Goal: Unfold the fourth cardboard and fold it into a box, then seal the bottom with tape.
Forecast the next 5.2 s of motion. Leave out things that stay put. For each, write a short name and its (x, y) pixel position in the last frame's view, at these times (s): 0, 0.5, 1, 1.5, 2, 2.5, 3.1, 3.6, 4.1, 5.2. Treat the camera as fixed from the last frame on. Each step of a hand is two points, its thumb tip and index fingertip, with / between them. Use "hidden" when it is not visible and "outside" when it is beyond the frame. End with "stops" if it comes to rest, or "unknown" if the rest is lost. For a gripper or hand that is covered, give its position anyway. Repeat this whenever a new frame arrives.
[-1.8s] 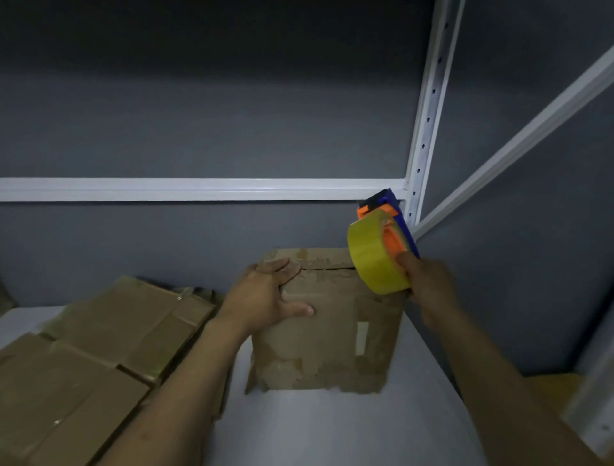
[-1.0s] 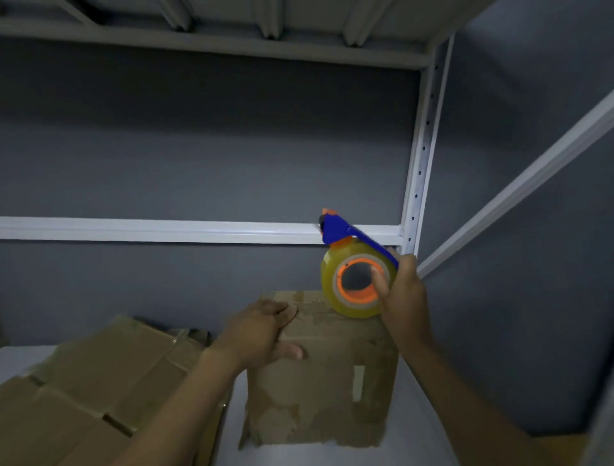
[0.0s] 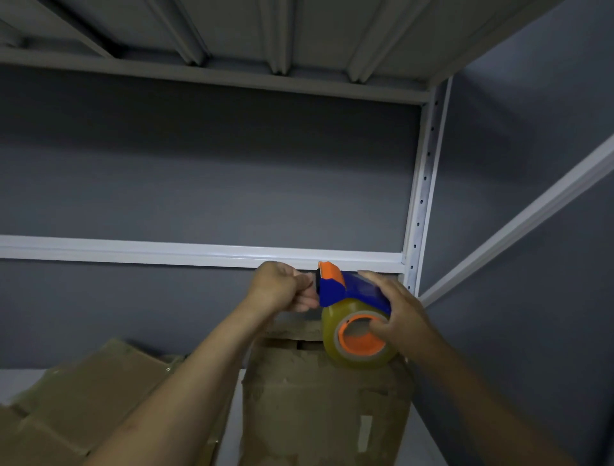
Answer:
brown cardboard box: (326, 399) (326, 399) (323, 394) (320, 395) (320, 395) (320, 395) (320, 399) (302, 393) (307, 389) (302, 386)
blue and orange tape dispenser with tape roll: (357, 319) (362, 315) (369, 308) (347, 316) (343, 318) (343, 322) (375, 322) (379, 331) (382, 333) (414, 372)
left hand: (308, 274)/(313, 286) (265, 281)/(269, 288) (289, 343)/(276, 311) (249, 313)/(250, 323) (243, 326)/(240, 346) (269, 317)/(265, 304) (297, 383)/(287, 321) (274, 375)/(275, 315) (309, 383)/(314, 319) (354, 387)/(352, 338)
right hand: (365, 319)/(361, 270) (371, 310)/(363, 268) (374, 306)/(364, 266) (342, 306)/(318, 281) (338, 308)/(307, 287) (334, 308)/(304, 294) (374, 316)/(338, 288) (354, 302)/(348, 296) (356, 306)/(348, 299) (398, 349)/(393, 328)

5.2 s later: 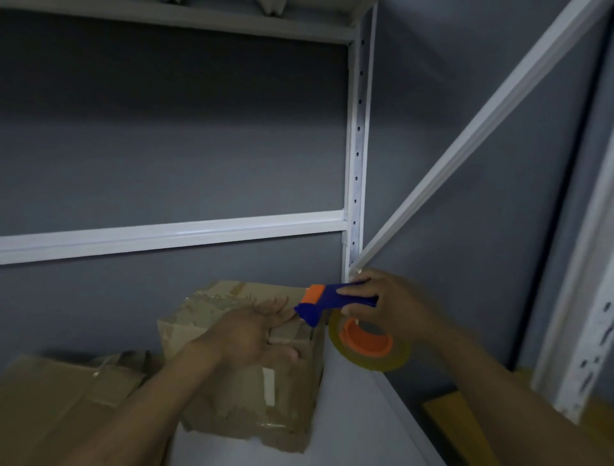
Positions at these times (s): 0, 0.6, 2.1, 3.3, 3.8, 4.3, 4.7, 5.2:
brown cardboard box: (248, 363) (260, 364) (255, 350) (257, 349) (254, 355) (252, 359) (248, 367) (254, 369)
blue and orange tape dispenser with tape roll: (359, 327) (365, 378) (345, 404) (353, 396) (354, 418) (351, 443) stops
left hand: (298, 355)/(298, 304) (296, 375)/(307, 303) (297, 370)/(307, 298) (285, 371)/(318, 326) (274, 361)/(314, 291) (284, 367)/(287, 288) (280, 380)/(286, 303) (284, 376)/(287, 318)
right hand: (342, 307)/(337, 287) (353, 369)/(348, 339) (331, 396)/(334, 359) (343, 407)/(344, 367) (354, 388)/(347, 383) (325, 341)/(316, 350) (309, 325)/(306, 330) (316, 344)/(323, 341)

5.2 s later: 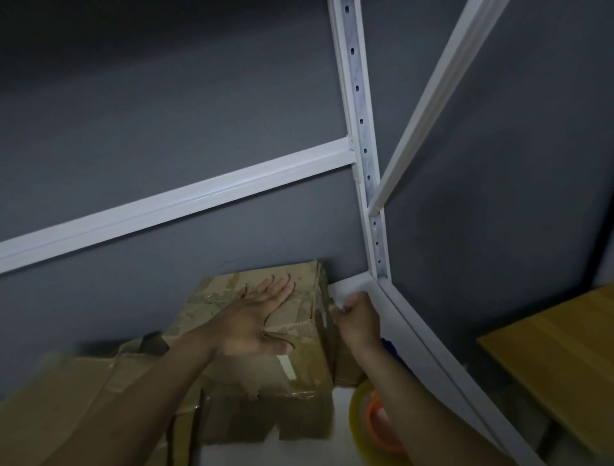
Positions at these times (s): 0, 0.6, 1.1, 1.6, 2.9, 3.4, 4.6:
brown cardboard box: (261, 346) (262, 348) (262, 347) (283, 342) (267, 372) (273, 374) (273, 374)
blue and orange tape dispenser with tape roll: (383, 413) (383, 413) (383, 413) (383, 413) (407, 403) (285, 401) (335, 409)
left hand: (294, 351)/(293, 281) (295, 350)/(295, 282) (226, 347)/(226, 284) (219, 304)/(226, 286) (268, 397)/(231, 361) (285, 425)/(239, 355) (173, 393)/(179, 424)
right hand: (334, 303)/(344, 298) (289, 298)/(305, 275) (287, 307)/(299, 284) (278, 319)/(310, 292) (421, 393)/(439, 394) (300, 366)/(339, 328) (322, 390)/(279, 338)

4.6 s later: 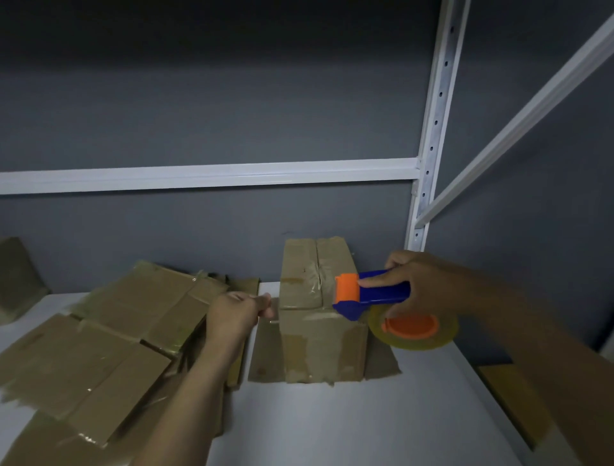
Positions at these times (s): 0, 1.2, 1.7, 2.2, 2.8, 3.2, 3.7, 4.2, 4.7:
blue and orange tape dispenser with tape roll: (398, 312) (429, 315) (434, 329) (444, 323) (420, 369) (427, 389) (417, 380) stops
left hand: (269, 293)/(272, 312) (332, 332)/(326, 282) (345, 343)/(340, 290) (344, 337)/(340, 289) (356, 340)/(343, 292) (336, 284)/(329, 266) (339, 287)/(327, 266) (275, 306)/(297, 288) (289, 327)/(295, 288)
right hand: (380, 312)/(356, 273) (406, 321)/(386, 278) (411, 330)/(394, 289) (433, 341)/(412, 298) (395, 351)/(381, 322) (405, 352)/(409, 360) (359, 287)/(341, 315) (356, 316)/(344, 282) (340, 314)/(338, 283)

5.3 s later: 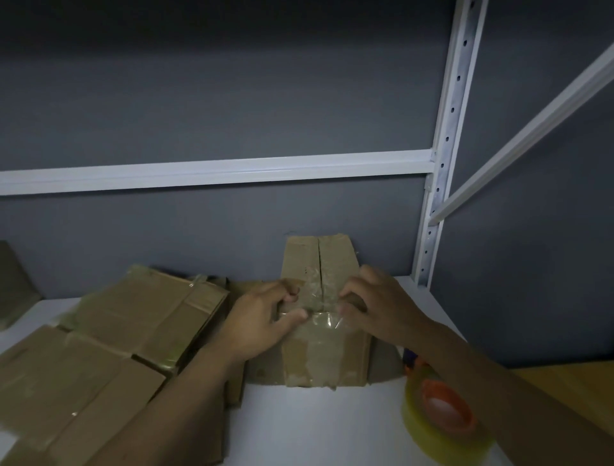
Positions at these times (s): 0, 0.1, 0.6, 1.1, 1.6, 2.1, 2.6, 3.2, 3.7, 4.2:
brown cardboard box: (324, 311) (325, 311) (324, 308) (327, 306) (325, 296) (308, 264) (304, 283) (299, 282) (321, 282) (315, 280)
left hand: (310, 315)/(298, 301) (326, 312)/(298, 301) (301, 314)/(309, 291) (295, 269)/(298, 260) (299, 235)/(283, 219) (246, 223)/(216, 213) (260, 244)/(240, 225) (287, 279)/(257, 241) (312, 281)/(292, 249) (299, 276)/(279, 239)
right hand: (336, 306)/(342, 297) (327, 301)/(335, 293) (358, 311)/(343, 292) (356, 323)/(350, 296) (355, 305)/(371, 275) (350, 240)/(358, 222) (350, 239)/(380, 222) (327, 252)/(344, 235) (341, 261)/(342, 240) (381, 315)/(388, 277)

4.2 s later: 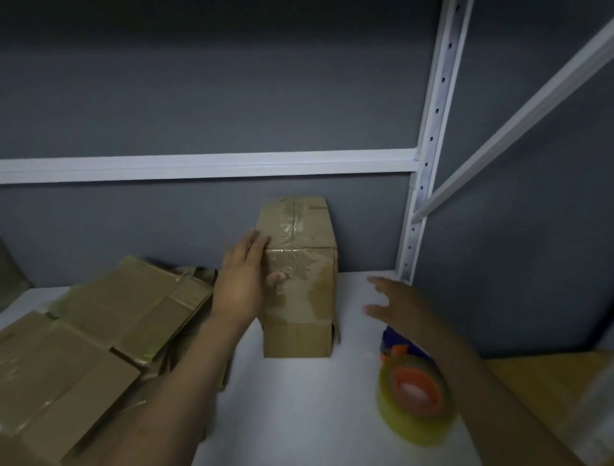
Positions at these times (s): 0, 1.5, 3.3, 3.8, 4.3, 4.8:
brown cardboard box: (298, 274) (296, 282) (282, 284) (268, 288) stops
blue and orange tape dispenser with tape roll: (414, 388) (374, 269) (361, 287) (366, 290) (351, 315) (381, 346)
left hand: (283, 270)/(265, 234) (306, 230)/(309, 241) (294, 290)/(296, 248) (279, 304)/(282, 256) (282, 309)/(285, 259) (284, 274)/(283, 257)
right hand: (360, 308)/(369, 273) (364, 276)/(370, 209) (349, 292)/(341, 249) (355, 298)/(346, 256) (336, 308)/(331, 286) (368, 333)/(371, 331)

